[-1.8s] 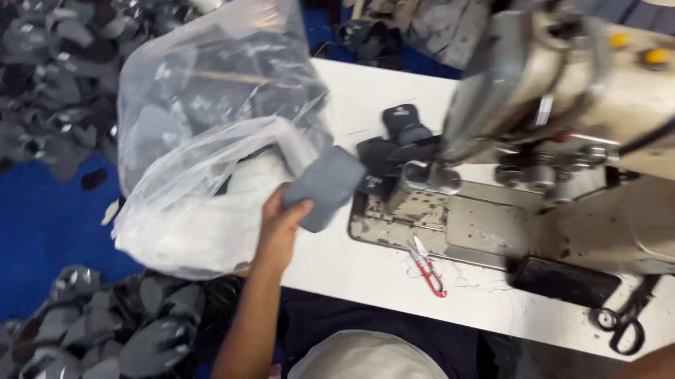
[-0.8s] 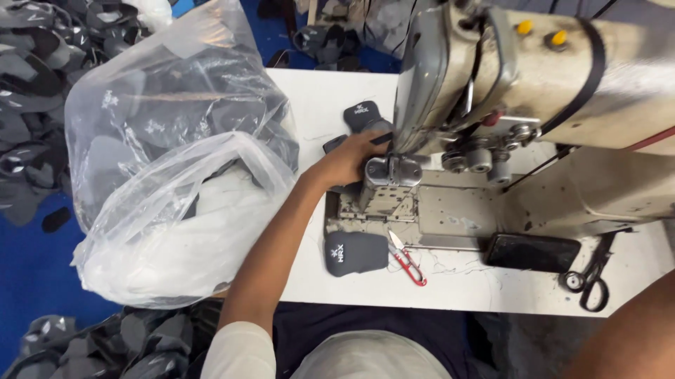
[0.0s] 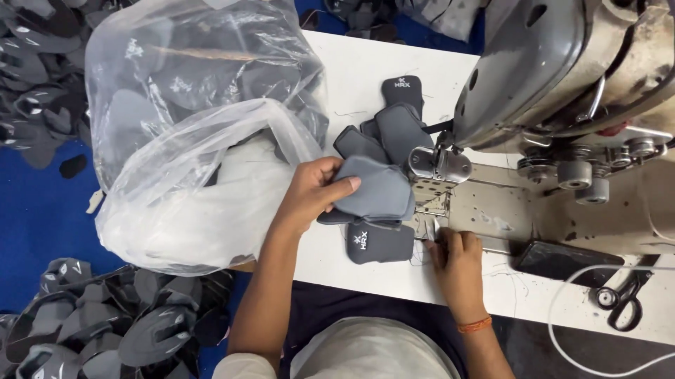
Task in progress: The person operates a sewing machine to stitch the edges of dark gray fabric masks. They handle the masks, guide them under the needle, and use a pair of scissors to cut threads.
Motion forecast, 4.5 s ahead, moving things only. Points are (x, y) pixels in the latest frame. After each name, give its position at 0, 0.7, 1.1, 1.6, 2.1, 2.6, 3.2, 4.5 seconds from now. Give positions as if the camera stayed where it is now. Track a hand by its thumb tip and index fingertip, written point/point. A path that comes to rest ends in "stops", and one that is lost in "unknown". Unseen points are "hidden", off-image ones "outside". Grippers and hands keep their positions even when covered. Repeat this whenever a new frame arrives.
bunch of stitched gray fabric pieces: (378, 168) (389, 167) (388, 171) (372, 167) (358, 175) (368, 109) stops
red-handled thread snips: (438, 234) (441, 244) (443, 243) (426, 228) (424, 242) (477, 239) (454, 230) (445, 233)
metal bobbin cover cap: (422, 161) (422, 161) (422, 161) (422, 161) (422, 161) (422, 161) hidden (377, 143)
left hand: (357, 181)/(356, 178) (363, 202)/(363, 186) (356, 208)/(359, 191) (363, 253)/(386, 235) (308, 199)/(320, 181) (363, 177)/(379, 154) (431, 159)/(431, 131) (359, 135)/(380, 138)
right hand: (429, 244)/(443, 232) (437, 252)/(448, 240) (440, 248)/(448, 242) (423, 234)/(424, 231) (421, 242)/(422, 242) (469, 241)/(479, 231) (452, 236)/(459, 227) (442, 240)/(451, 235)

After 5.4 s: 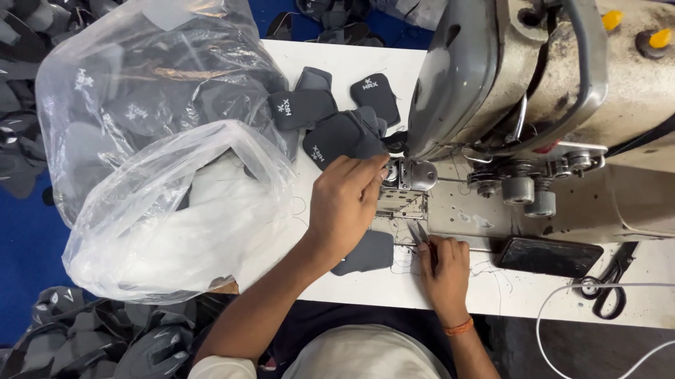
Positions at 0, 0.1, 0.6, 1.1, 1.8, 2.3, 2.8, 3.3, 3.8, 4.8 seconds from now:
red-handled thread snips: (422, 238) (423, 238) (423, 239) (392, 236) (391, 225) (384, 226) (379, 226) (388, 221) (393, 216) (393, 225)
metal bobbin cover cap: (348, 164) (349, 165) (355, 167) hidden hidden hidden hidden (302, 227) stops
left hand: (383, 172)/(387, 156) (385, 172)/(388, 154) (361, 176)/(360, 167) (314, 217)/(317, 204) (316, 220)/(317, 213) (316, 222)/(316, 214) (329, 206)/(328, 192) (377, 181)/(385, 162) (378, 183)/(383, 158) (376, 184)/(381, 156)
right hand: (422, 246)/(430, 240) (422, 246)/(430, 240) (422, 246)/(430, 240) (393, 226)/(407, 209) (392, 206)/(394, 196) (386, 207)/(389, 196) (385, 203)/(394, 193) (394, 202)/(397, 194) (401, 197)/(405, 188) (395, 202)/(396, 196)

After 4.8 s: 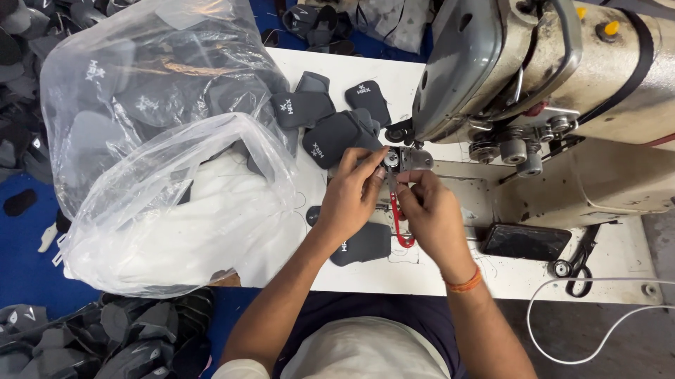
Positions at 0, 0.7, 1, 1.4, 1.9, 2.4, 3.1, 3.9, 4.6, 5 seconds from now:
red-handled thread snips: (398, 207) (399, 197) (398, 209) (399, 207) (398, 196) (399, 210) (393, 207) (423, 191) (415, 165) (414, 163)
left hand: (383, 173)/(386, 148) (384, 174)/(387, 149) (383, 174)/(386, 149) (382, 174)/(386, 149) (382, 174)/(386, 150) (383, 175)/(387, 152) (382, 174)/(387, 149) (370, 181)/(383, 163) stops
right hand: (399, 187)/(399, 183) (406, 179)/(408, 174) (402, 189)/(399, 184) (402, 187)/(400, 183) (407, 179)/(411, 174) (403, 190)/(399, 187) (399, 186)/(397, 182) (440, 206)/(434, 186) (434, 176)/(426, 166) (434, 172)/(429, 167)

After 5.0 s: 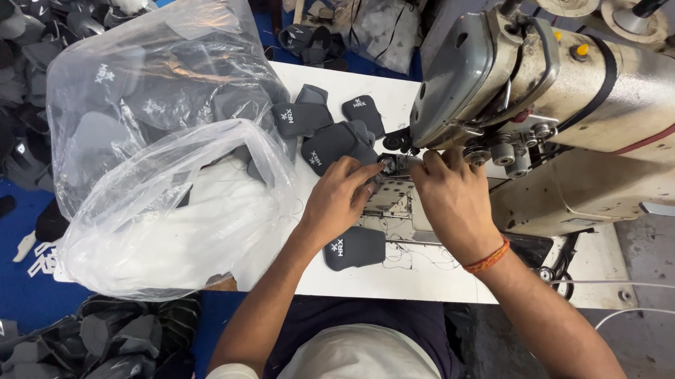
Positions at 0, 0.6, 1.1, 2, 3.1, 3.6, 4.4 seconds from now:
red-handled thread snips: (411, 168) (408, 170) (433, 226) (426, 238) (431, 228) stops
small round metal bobbin: (388, 165) (389, 166) (391, 165) (358, 122) (369, 140) (361, 130) (353, 131)
left hand: (371, 189)/(381, 166) (378, 172)/(387, 158) (391, 174)/(389, 159) (359, 127)/(360, 118) (376, 147)/(374, 132) (357, 131)/(366, 127) (357, 133)/(360, 131)
right hand: (428, 178)/(424, 174) (432, 179)/(416, 162) (431, 229)/(434, 221) (425, 246)/(431, 239) (418, 165)/(415, 167) (426, 164)/(422, 171) (420, 233)/(422, 227)

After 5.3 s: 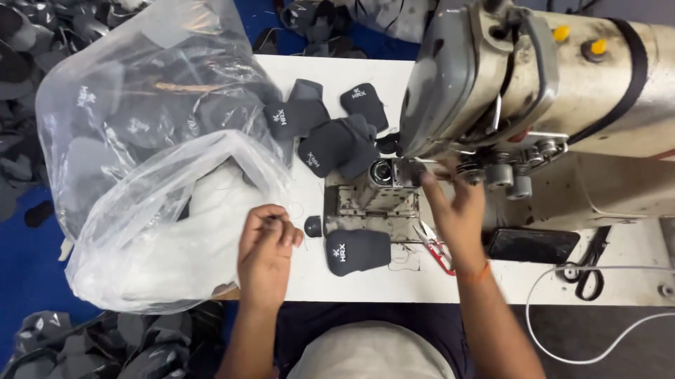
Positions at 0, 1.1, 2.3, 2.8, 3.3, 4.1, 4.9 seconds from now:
small round metal bobbin: (270, 222) hidden hidden hidden (325, 255) (397, 252) (445, 231)
left hand: (279, 225)/(281, 216) (374, 188)/(376, 188) (380, 238)/(373, 243) (44, 316)/(38, 318) (310, 234)/(334, 228) (368, 282)/(373, 282) (326, 263)/(333, 259)

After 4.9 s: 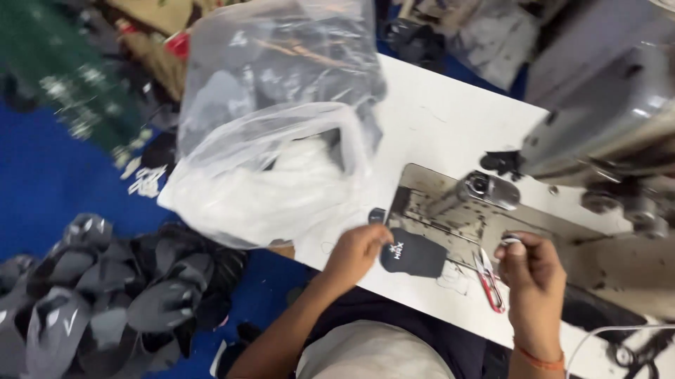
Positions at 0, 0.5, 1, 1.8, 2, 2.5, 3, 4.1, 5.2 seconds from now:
small round metal bobbin: (510, 241) (466, 244) (475, 260) (464, 169) (465, 170) (466, 177) (466, 177) (466, 177) hidden
left hand: (382, 243)/(389, 241) (459, 255)/(468, 224) (457, 266)/(456, 262) (437, 251)/(432, 250) (448, 241)/(442, 241) (450, 201)/(444, 203) (425, 174)/(428, 184) (485, 181)/(493, 179) outside
right hand: (510, 245)/(506, 238) (465, 248)/(466, 237) (472, 260)/(478, 251) (469, 177)/(476, 164) (469, 179)/(476, 166) (473, 209)/(477, 211) (449, 212)/(458, 192) (450, 232)/(452, 222) (501, 211)/(518, 183)

